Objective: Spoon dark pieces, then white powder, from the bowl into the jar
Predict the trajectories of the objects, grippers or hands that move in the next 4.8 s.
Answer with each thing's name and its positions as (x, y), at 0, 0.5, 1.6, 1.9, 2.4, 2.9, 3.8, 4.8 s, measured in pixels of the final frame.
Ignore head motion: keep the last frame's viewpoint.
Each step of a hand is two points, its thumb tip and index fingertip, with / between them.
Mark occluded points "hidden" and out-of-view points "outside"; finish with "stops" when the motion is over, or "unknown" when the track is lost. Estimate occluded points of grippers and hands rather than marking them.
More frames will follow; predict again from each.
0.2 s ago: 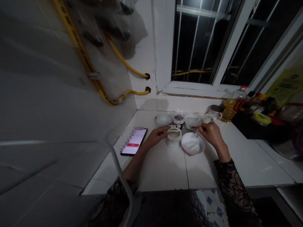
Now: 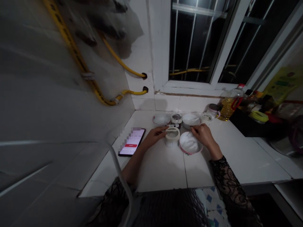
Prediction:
small white spoon: (191, 131) (192, 134) (194, 132) (194, 132) (176, 132) (193, 132) (190, 134) (191, 136)
right hand: (192, 128)/(193, 134) (194, 127)/(193, 132) (195, 125)/(200, 134) (196, 124)/(201, 133) (181, 130)/(184, 136) (195, 126)/(197, 133) (190, 129)/(192, 136) (193, 128)/(197, 136)

